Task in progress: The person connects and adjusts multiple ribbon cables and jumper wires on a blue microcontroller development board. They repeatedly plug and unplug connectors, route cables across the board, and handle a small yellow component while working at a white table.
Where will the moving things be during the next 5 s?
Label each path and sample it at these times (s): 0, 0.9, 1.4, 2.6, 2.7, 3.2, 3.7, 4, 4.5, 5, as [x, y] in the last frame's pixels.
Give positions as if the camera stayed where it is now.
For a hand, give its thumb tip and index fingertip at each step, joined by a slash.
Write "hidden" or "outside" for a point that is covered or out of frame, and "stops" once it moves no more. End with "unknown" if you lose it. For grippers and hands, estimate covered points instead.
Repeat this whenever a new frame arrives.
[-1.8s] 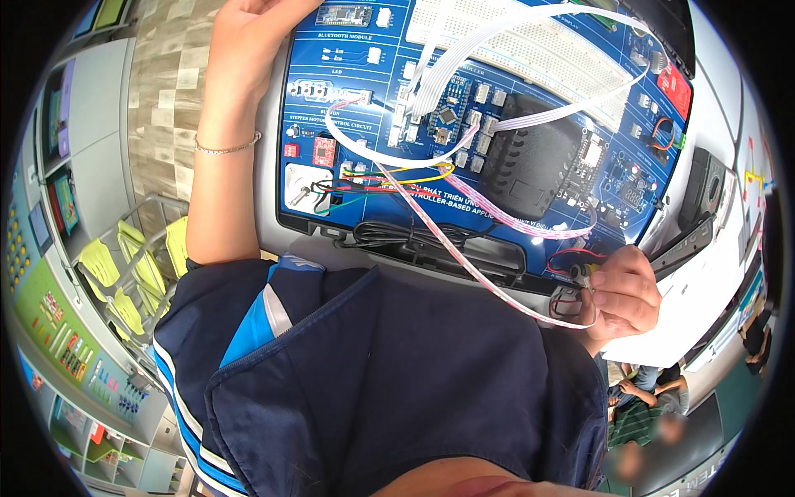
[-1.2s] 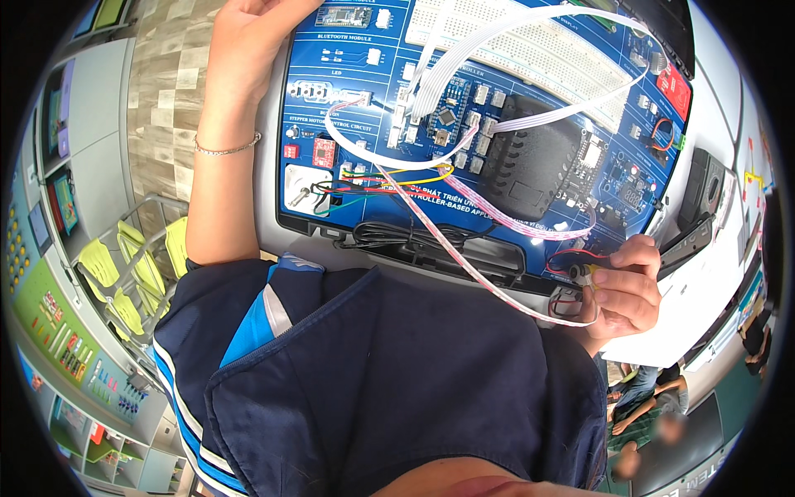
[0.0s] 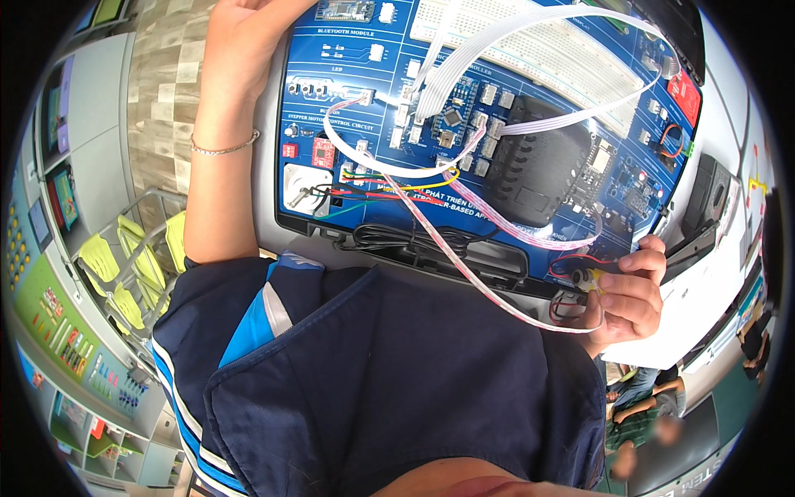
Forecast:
pink-and-white ribbon cable: [462, 266] [498, 239] [481, 242] [466, 309] [470, 312] [465, 344] [440, 363] [441, 362] [436, 362] [432, 362]
right hand: [580, 292]/[601, 302] [592, 290]/[613, 295] [595, 279]/[611, 278] [577, 287]/[594, 296] [577, 288]/[594, 297] [568, 335]/[584, 335] [543, 360]/[559, 358] [549, 362]/[555, 354] [550, 355]/[554, 351] [551, 346]/[554, 350]

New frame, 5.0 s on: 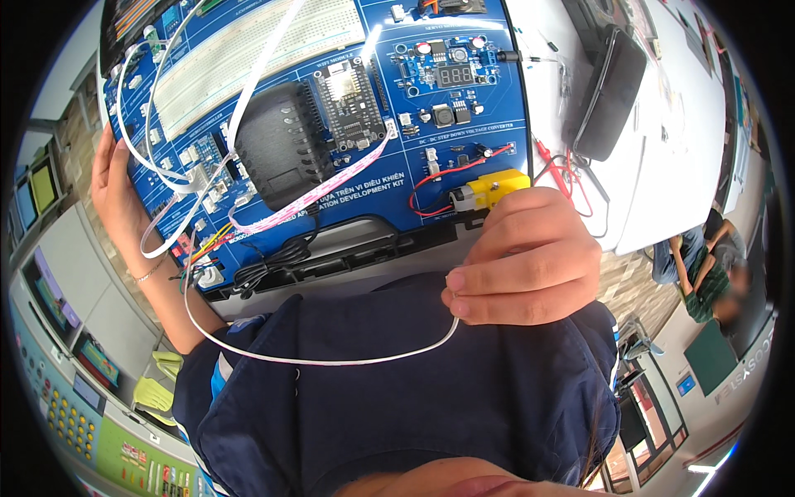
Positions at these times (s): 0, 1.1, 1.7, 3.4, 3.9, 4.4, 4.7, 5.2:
pink-and-white ribbon cable: [308, 362] [329, 332] [329, 312] [354, 222] [359, 211] [365, 198] [369, 211] [348, 252]
left hand: [121, 140]/[117, 124] [135, 131]/[127, 113] [140, 128]/[130, 107] unknown
right hand: [468, 294]/[464, 298] [465, 289]/[474, 288] [460, 275]/[472, 279] [471, 235]/[484, 236] [472, 233]/[493, 232] [475, 239]/[501, 231] [475, 232]/[498, 230] [473, 239]/[488, 240]

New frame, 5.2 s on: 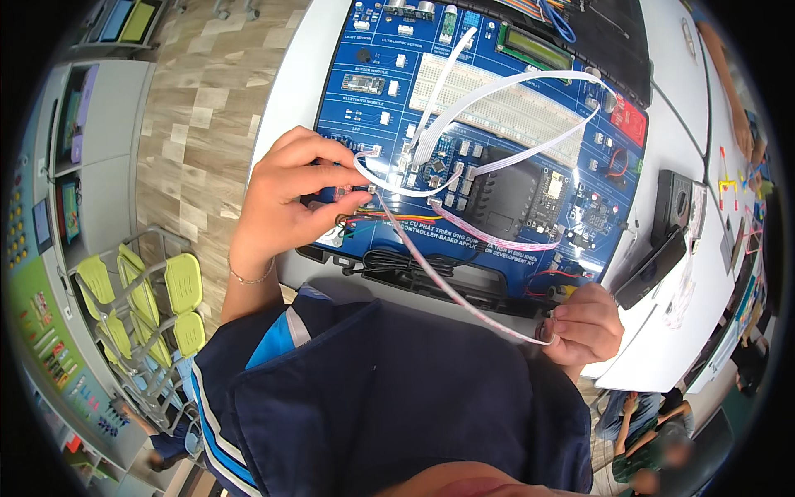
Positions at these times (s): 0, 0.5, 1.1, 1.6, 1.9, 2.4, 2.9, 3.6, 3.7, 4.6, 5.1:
pink-and-white ribbon cable: [445, 286] [436, 303] [432, 325] [429, 333] [432, 328] [431, 331] [427, 331] [429, 328] [429, 330] [413, 345] [410, 394]

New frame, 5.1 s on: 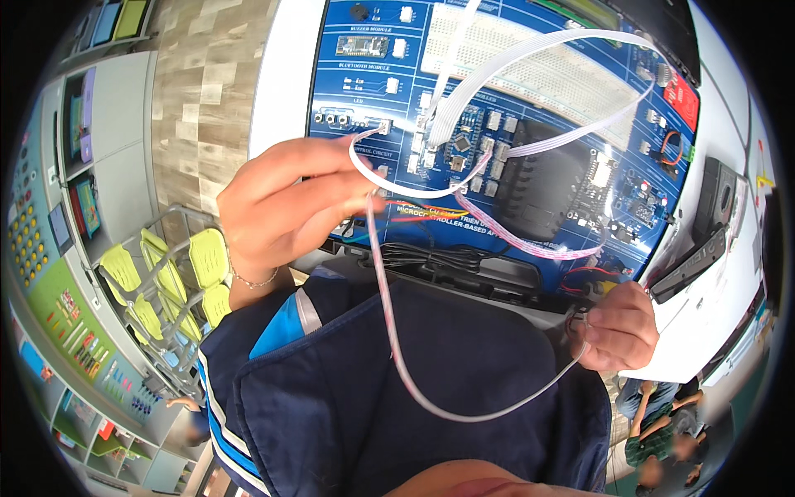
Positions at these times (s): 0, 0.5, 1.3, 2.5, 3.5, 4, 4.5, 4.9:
pink-and-white ribbon cable: [425, 403] [574, 281] hidden hidden hidden hidden hidden hidden
left hand: [364, 197]/[368, 171] [385, 300]/[376, 259] outside unknown
right hand: [570, 331]/[584, 331] [672, 346]/[681, 342] unknown

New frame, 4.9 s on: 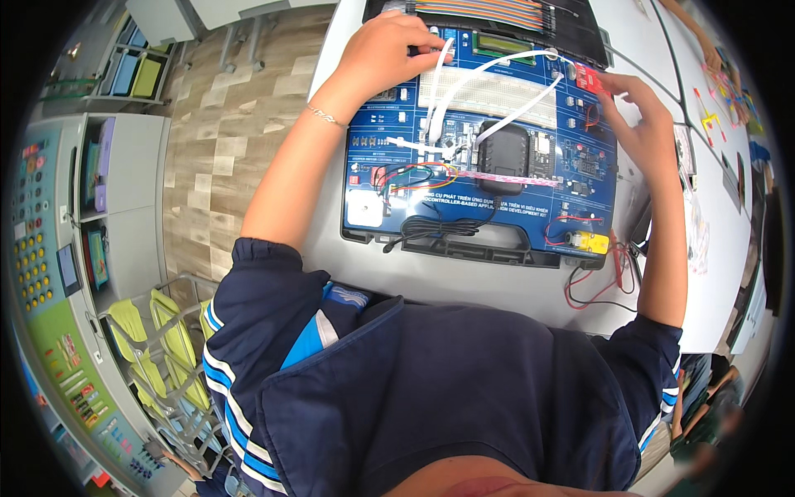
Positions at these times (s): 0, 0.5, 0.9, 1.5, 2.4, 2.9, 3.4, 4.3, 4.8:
narrow white ribbon cable: [435, 84] [441, 83] [434, 82] [435, 84] [418, 79] [385, 91] [395, 87] [404, 91] [384, 42]
left hand: [444, 61]/[439, 47] [454, 55]/[449, 46] [448, 49]/[449, 51] [450, 51]/[448, 46] [419, 33]/[420, 19] [379, 62]/[371, 55] [396, 64]/[388, 59] [405, 68]/[393, 68] [377, 67]/[369, 56]
right hand: [605, 98]/[604, 76] [612, 136]/[609, 112] [600, 142]/[594, 119] [595, 146]/[590, 123] [592, 139]/[586, 115] [446, 142]/[443, 125] [449, 129]/[451, 122] [440, 119]/[449, 115] [461, 85]/[474, 77]

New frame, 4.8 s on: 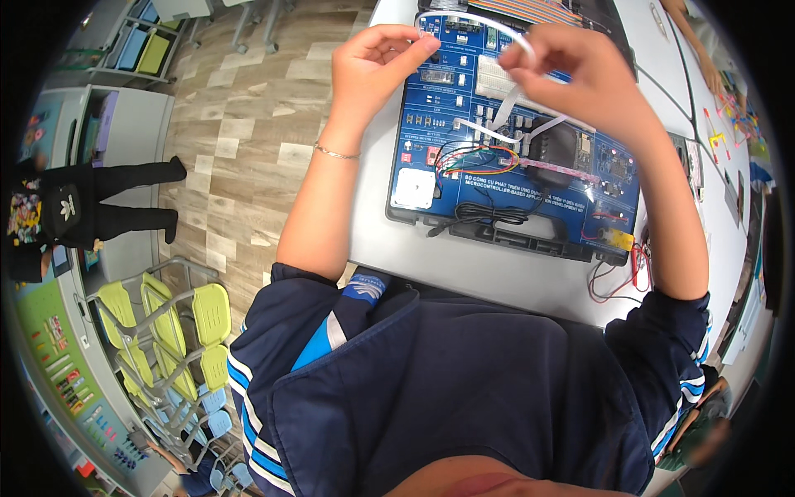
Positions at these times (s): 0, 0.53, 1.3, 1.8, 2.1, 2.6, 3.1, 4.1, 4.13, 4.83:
narrow white ribbon cable: [478, 19] [599, 133] [564, 184] [499, 122] [415, 162] [410, 163] [449, 148] [526, 77] [524, 80] [531, 110]
left hand: [433, 47]/[424, 37] [440, 101]/[444, 71] [455, 148]/[490, 121] [432, 79]/[437, 63] [437, 98]/[438, 84] [433, 102]/[435, 87] [430, 100]/[432, 84] [440, 103]/[445, 95] stops
right hand: [521, 76]/[532, 71] [639, 195]/[646, 178] [635, 216]/[654, 209] [571, 178]/[582, 153] [508, 226]/[519, 197] [506, 228]/[514, 193] [546, 190]/[560, 164] [601, 107]/[608, 93] [601, 114]/[609, 101] [601, 147]/[609, 135]

